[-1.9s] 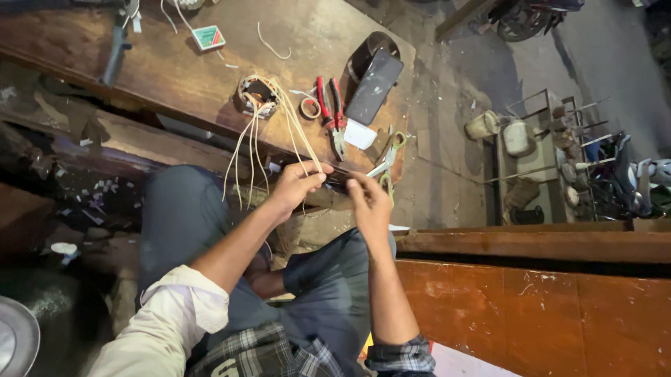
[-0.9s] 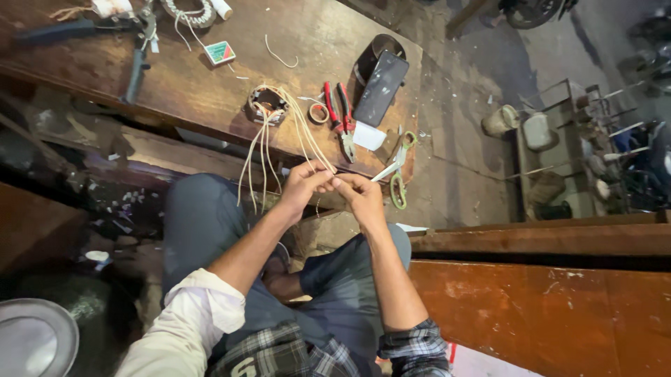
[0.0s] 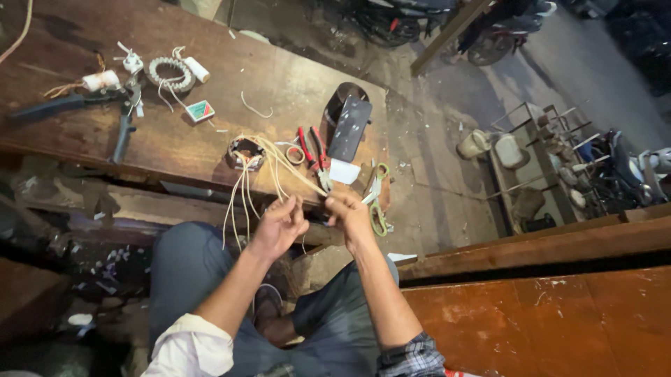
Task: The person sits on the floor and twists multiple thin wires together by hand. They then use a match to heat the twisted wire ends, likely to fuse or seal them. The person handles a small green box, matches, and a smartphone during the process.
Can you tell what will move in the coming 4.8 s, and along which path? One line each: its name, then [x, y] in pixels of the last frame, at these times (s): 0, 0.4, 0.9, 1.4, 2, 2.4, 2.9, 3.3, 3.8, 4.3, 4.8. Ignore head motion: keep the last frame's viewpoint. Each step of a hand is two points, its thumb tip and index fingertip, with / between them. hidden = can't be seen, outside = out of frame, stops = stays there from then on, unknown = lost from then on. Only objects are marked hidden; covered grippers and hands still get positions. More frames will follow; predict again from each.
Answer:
bundle of cream-sleeved wires: [287, 168] [276, 175] [272, 171] [270, 168] [275, 164] [269, 165] [267, 163] [276, 168] [277, 161] stops
left hand: [291, 197]/[300, 202] [311, 217]/[318, 231] [315, 216]/[323, 229] [311, 248]/[312, 264] [315, 272]/[314, 276] [309, 240]/[314, 241] [289, 193]/[295, 188] [281, 196]/[298, 192] [297, 199]/[309, 198] stops
right hand: [328, 202]/[326, 197] [332, 224]/[328, 221] [336, 222]/[335, 217] [349, 222]/[350, 218] [354, 224]/[356, 221] [356, 223]/[358, 219] [361, 224]/[362, 220] [330, 227]/[335, 215] [306, 217]/[307, 209] [309, 214]/[304, 215] [315, 228]/[306, 227]

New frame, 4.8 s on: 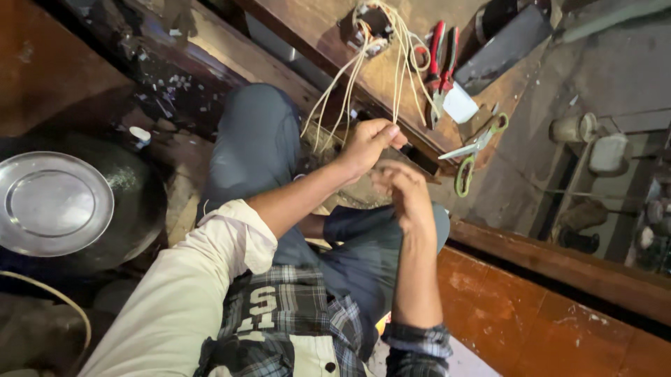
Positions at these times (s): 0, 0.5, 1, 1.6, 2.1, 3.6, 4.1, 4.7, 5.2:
bundle of cream-sleeved wires: [399, 71] [396, 75] [409, 78] [410, 80] [402, 71] stops
right hand: [392, 172]/[383, 164] [391, 183]/[382, 178] [395, 181]/[389, 179] [393, 192]/[385, 183] [387, 190]/[382, 186] [407, 155]/[401, 152] [405, 151]/[399, 147] [401, 157]/[395, 154] [397, 150]/[393, 143]

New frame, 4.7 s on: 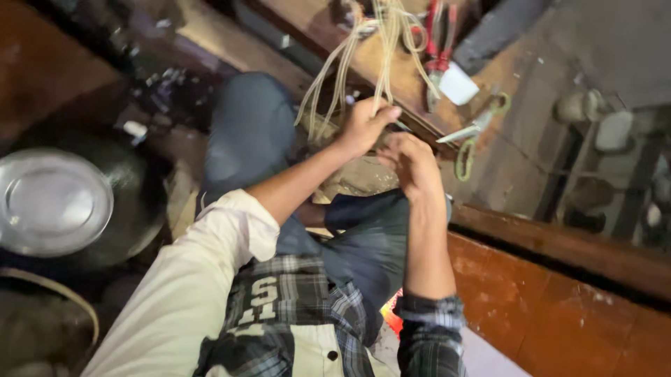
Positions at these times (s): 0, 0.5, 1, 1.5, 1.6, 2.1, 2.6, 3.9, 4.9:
bundle of cream-sleeved wires: [385, 58] [389, 59] [395, 62] [406, 54] [406, 54] [404, 58] [391, 62] [377, 58] [389, 50]
right hand: [399, 143]/[392, 141] [394, 137]/[390, 129] [391, 154]/[388, 151] [394, 158]/[391, 160] [392, 164]/[387, 159] [398, 172]/[394, 172] [396, 154]/[393, 156] [390, 137]/[383, 134] [378, 133]/[379, 118]

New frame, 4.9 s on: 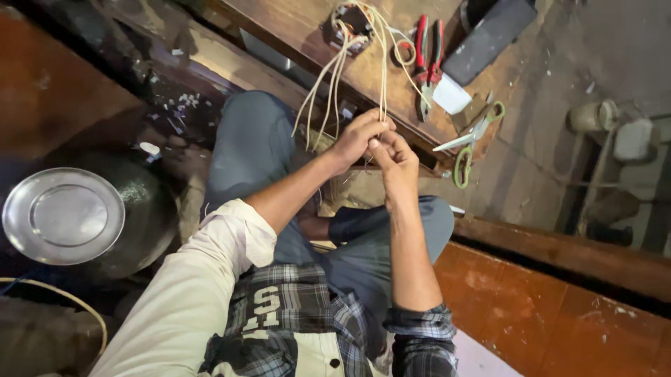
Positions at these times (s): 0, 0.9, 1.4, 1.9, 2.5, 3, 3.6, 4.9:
bundle of cream-sleeved wires: [384, 65] [394, 78] [389, 76] [385, 77] [388, 74] [388, 71] [383, 72] [372, 73]
left hand: [384, 124]/[390, 129] [392, 127]/[390, 136] [390, 126]/[388, 131] [388, 124]/[391, 133] [397, 131]/[397, 129] [393, 127]/[390, 135] [390, 123]/[388, 128] [382, 122]/[383, 127]
right hand: [375, 144]/[376, 130] [396, 154]/[387, 154] [390, 145]/[383, 144] [386, 205]/[378, 201] [423, 126]/[426, 119] [394, 145]/[391, 147] [385, 154]/[383, 152] [387, 176]/[380, 168]

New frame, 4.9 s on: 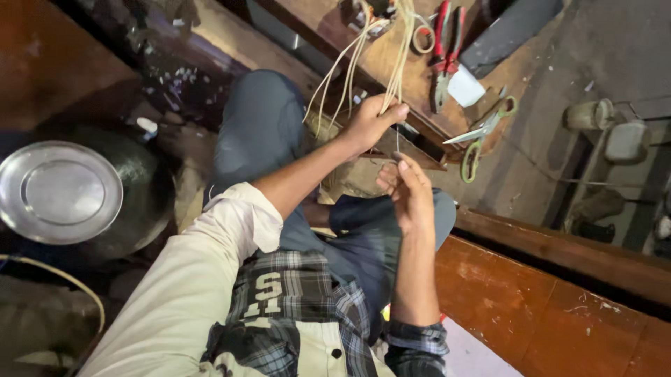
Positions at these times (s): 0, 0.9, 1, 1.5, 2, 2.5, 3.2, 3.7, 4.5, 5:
bundle of cream-sleeved wires: [401, 59] [455, 92] stops
bundle of cream-sleeved wires: [337, 75] [337, 75] [350, 65] [341, 78] [338, 72] [346, 87] [353, 94] [339, 77] [344, 75] [347, 82]
left hand: [405, 111]/[405, 117] [334, 86]/[299, 39] [342, 103]/[314, 59] [337, 140]/[335, 144] [339, 134]/[337, 137] [331, 152]/[334, 146] [328, 176]/[330, 187] [318, 176]/[322, 187] [334, 127]/[333, 127] [329, 130]/[335, 130]
right hand: [405, 166]/[398, 158] [398, 189]/[406, 185] [373, 176]/[387, 166] [337, 155]/[332, 152] [336, 169]/[331, 169] [348, 154]/[347, 141] [340, 156]/[332, 152] [333, 156]/[324, 152] [330, 159]/[327, 151] [335, 152]/[331, 142]

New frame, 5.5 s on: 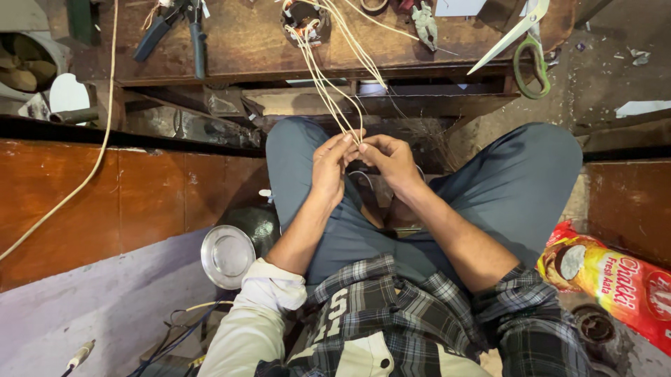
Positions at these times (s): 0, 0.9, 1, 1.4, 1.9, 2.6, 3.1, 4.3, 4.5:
bundle of cream-sleeved wires: [329, 94] [326, 86] [325, 86] [326, 85] [319, 86] [316, 86] [313, 92] [321, 98] [322, 98]
left hand: [347, 137]/[358, 132] [343, 135]/[357, 127] [345, 135]/[356, 126] [350, 133]/[361, 127] [341, 131]/[353, 127] [331, 126]/[342, 123] [329, 125]/[341, 124] [341, 136]/[346, 132] [341, 137]/[346, 133]
right hand: [363, 146]/[358, 146] [358, 140]/[352, 139] [354, 140]/[349, 140] [357, 138]/[353, 141] [379, 143]/[363, 140] [381, 158]/[373, 155] [378, 162]/[369, 160] [366, 152]/[364, 140] [378, 141]/[375, 131]

